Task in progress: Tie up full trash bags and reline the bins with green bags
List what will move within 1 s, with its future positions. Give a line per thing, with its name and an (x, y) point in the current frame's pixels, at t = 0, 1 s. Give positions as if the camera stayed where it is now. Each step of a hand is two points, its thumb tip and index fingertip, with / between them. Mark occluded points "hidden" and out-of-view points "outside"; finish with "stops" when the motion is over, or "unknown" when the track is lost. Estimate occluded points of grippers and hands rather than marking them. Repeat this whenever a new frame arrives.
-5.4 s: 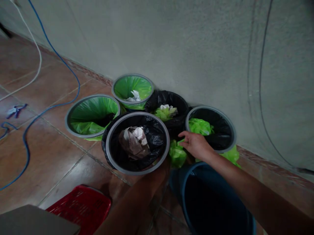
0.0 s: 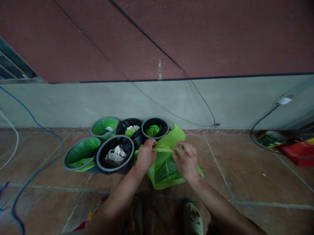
green plastic trash bag: (166, 164) (180, 149)
right hand: (175, 151)/(174, 150) (174, 154)/(172, 143)

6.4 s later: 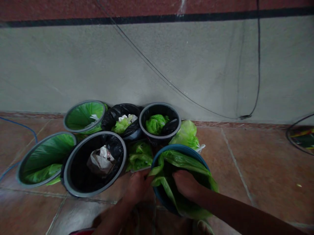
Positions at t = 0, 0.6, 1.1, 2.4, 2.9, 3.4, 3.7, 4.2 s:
green plastic trash bag: (182, 181) (185, 186) (188, 184) (182, 179) (182, 179) (182, 181) (183, 177) (182, 177)
left hand: (152, 175)/(152, 181) (140, 167)/(136, 177) (170, 167)/(170, 161) (162, 143)/(163, 146) (158, 150)/(158, 154) (153, 160)/(152, 165) (151, 170)/(151, 169) (154, 182)/(154, 178)
right hand: (176, 176)/(172, 179) (201, 158)/(199, 161) (202, 156)/(201, 159) (191, 145)/(190, 148) (196, 152)/(195, 151) (205, 163)/(205, 165) (207, 165)/(205, 168) (217, 173)/(212, 177)

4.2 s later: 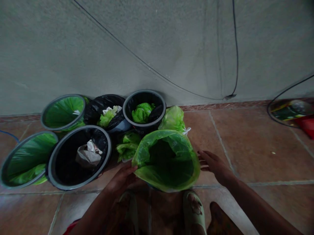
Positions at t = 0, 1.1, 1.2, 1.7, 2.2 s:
left hand: (139, 168)/(141, 165) (148, 184)/(149, 172) (147, 184)/(149, 175) (149, 185)/(153, 185) (150, 191)/(147, 197)
right hand: (198, 152)/(195, 156) (189, 175)/(188, 173) (191, 174)/(187, 173) (184, 181)/(181, 191) (182, 192)/(186, 200)

